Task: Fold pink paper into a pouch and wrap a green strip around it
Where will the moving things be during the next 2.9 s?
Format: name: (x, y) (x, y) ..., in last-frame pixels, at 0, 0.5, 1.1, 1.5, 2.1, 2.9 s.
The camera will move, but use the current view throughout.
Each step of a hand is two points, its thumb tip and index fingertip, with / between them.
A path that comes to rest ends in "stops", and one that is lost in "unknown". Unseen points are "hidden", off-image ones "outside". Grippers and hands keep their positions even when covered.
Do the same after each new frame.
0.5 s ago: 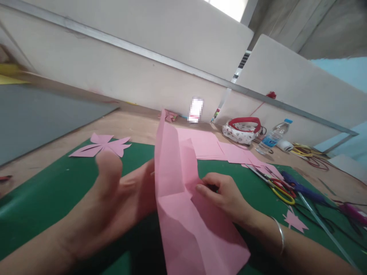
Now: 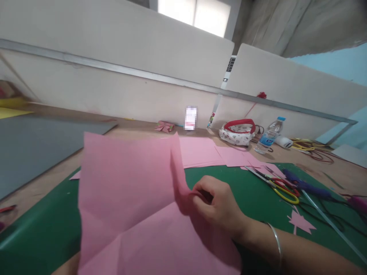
creased pink paper sheet: (152, 222) (182, 235) (179, 246) (167, 242) (171, 237) (181, 229)
right hand: (195, 194)/(200, 202) (202, 192)/(207, 192) (197, 216)/(195, 222) (201, 211)/(193, 217) (197, 213)/(191, 204) (196, 207)/(194, 212)

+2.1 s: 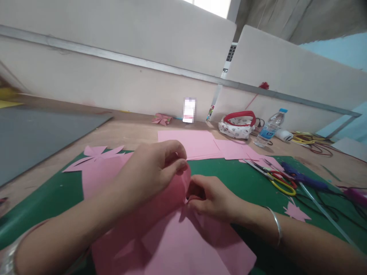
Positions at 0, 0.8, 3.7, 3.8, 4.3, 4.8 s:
creased pink paper sheet: (163, 229) (175, 221) (169, 193) (170, 203) (166, 208) (165, 212)
left hand: (184, 161)/(181, 167) (187, 195)/(192, 201) (194, 202)/(192, 208) (194, 202)/(193, 207) (189, 202)/(190, 209) (189, 201)/(191, 210)
right hand: (192, 205)/(186, 196) (191, 199)/(189, 204) (202, 207)/(202, 201) (205, 203)/(208, 202) (207, 196)/(216, 197) (206, 191)/(202, 188)

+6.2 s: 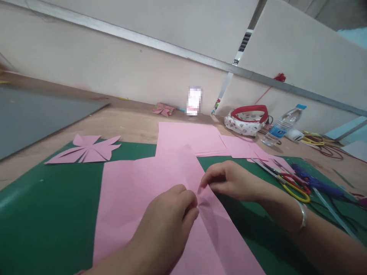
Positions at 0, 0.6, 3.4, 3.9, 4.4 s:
creased pink paper sheet: (161, 218) (160, 216) (171, 222) (171, 223) (177, 245)
left hand: (192, 206)/(192, 217) (193, 205)/(197, 212) (146, 156)/(140, 141) unknown
right hand: (213, 187)/(200, 191) (200, 201)/(199, 205) (229, 211)/(217, 220) (208, 225)/(203, 233) (208, 217)/(200, 220)

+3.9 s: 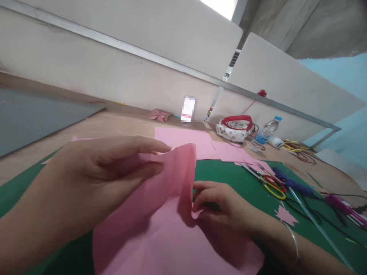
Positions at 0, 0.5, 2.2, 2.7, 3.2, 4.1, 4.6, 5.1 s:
creased pink paper sheet: (166, 214) (172, 230) (177, 182) (156, 208) (172, 183) (179, 197) (170, 193) (174, 187)
right hand: (198, 214)/(194, 221) (198, 209)/(191, 211) (205, 195)/(197, 207) (185, 169)/(184, 164) (198, 168)/(197, 167) (195, 176)/(195, 176) (199, 172)/(201, 174) (200, 170)/(204, 174)

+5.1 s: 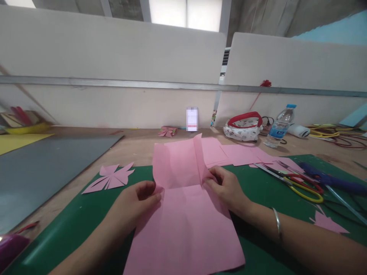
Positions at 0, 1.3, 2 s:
creased pink paper sheet: (183, 202) (184, 210) (186, 221)
left hand: (167, 192)/(163, 190) (170, 187)/(166, 198) (174, 194)/(165, 211)
right hand: (208, 181)/(212, 185) (205, 182)/(206, 184) (198, 198)/(200, 200)

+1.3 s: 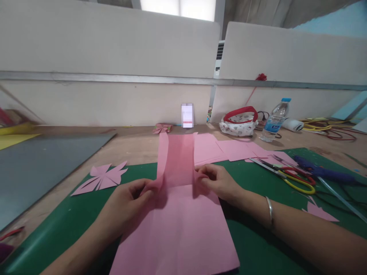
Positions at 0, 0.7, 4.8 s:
creased pink paper sheet: (178, 208) (180, 219) (188, 261)
left hand: (163, 185)/(159, 197) (167, 193)/(158, 210) unknown
right hand: (200, 179)/(201, 181) (193, 195)/(194, 197) (202, 232)/(210, 228)

